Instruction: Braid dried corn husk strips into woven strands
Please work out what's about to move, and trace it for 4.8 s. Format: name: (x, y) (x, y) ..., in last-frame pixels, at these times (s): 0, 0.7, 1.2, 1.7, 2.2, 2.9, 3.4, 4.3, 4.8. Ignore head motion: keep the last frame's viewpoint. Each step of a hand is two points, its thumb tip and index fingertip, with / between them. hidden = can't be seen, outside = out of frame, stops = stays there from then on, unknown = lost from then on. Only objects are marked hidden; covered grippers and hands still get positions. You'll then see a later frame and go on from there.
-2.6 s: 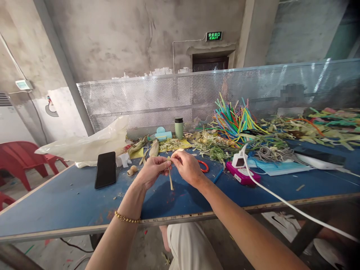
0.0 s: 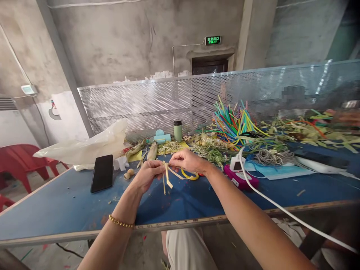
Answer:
right hand: (168, 163)/(171, 168) (172, 164)/(174, 167) (170, 158)/(172, 162) (171, 160)/(172, 163) (170, 160)/(172, 164) (173, 163)/(172, 164) (171, 163)/(171, 164) (171, 155)/(174, 162) (170, 167)/(170, 170)

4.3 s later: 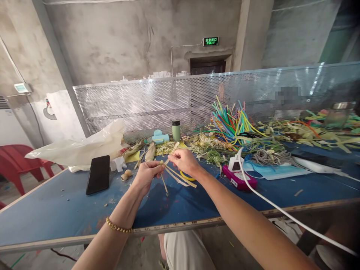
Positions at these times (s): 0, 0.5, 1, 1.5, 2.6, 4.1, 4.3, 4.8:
braided corn husk strips: (165, 165) (163, 166) (162, 166) (161, 165) (162, 164) (163, 172) (163, 172) (166, 172)
right hand: (169, 156)/(173, 163) (168, 167)/(168, 171) (174, 171)/(171, 171) (170, 169)/(168, 170) (170, 169)/(168, 168) (173, 179)/(171, 174) (171, 176)/(170, 174) (170, 167)/(172, 169)

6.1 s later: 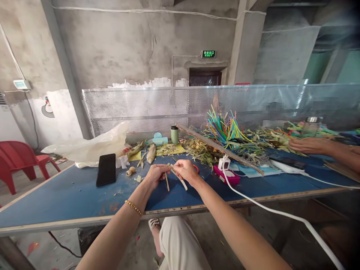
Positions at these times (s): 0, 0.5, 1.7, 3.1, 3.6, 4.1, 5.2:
braided corn husk strips: (170, 168) (170, 169) (170, 168) (158, 155) (169, 157) (175, 166) hidden
brown cardboard sheet with white label: (218, 148) (218, 148) (218, 148) hidden hidden (183, 215) (183, 215)
left hand: (173, 167)/(170, 170) (174, 169)/(170, 173) (171, 168)/(168, 171) (158, 153)/(152, 159) (171, 155)/(166, 158) (178, 167)/(172, 170) unknown
right hand: (173, 168)/(174, 170) (172, 169)/(175, 172) (216, 137)/(211, 140) unknown

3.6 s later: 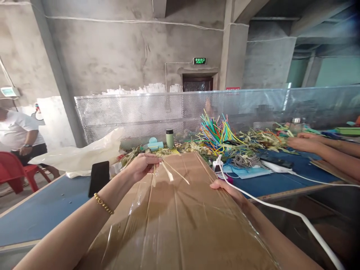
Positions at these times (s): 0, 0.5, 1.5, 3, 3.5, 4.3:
braided corn husk strips: (162, 162) (168, 171) hidden (173, 184) stops
brown cardboard sheet with white label: hidden (177, 221) (171, 221) (168, 222) (168, 226) (168, 226)
left hand: (163, 160)/(159, 164) (171, 172)/(165, 175) unknown

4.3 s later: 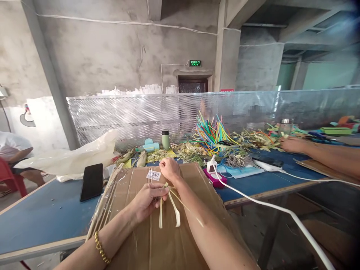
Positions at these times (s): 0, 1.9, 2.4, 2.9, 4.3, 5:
braided corn husk strips: (168, 188) (165, 160) (149, 146) (141, 132) (177, 166) (164, 156)
brown cardboard sheet with white label: (163, 229) hidden hidden (116, 201) (160, 225) (161, 229)
left hand: (171, 190)/(167, 197) (166, 156)/(164, 161) (151, 143)/(147, 151) (144, 132)/(139, 135) (179, 165)/(175, 172) (163, 154)/(161, 155)

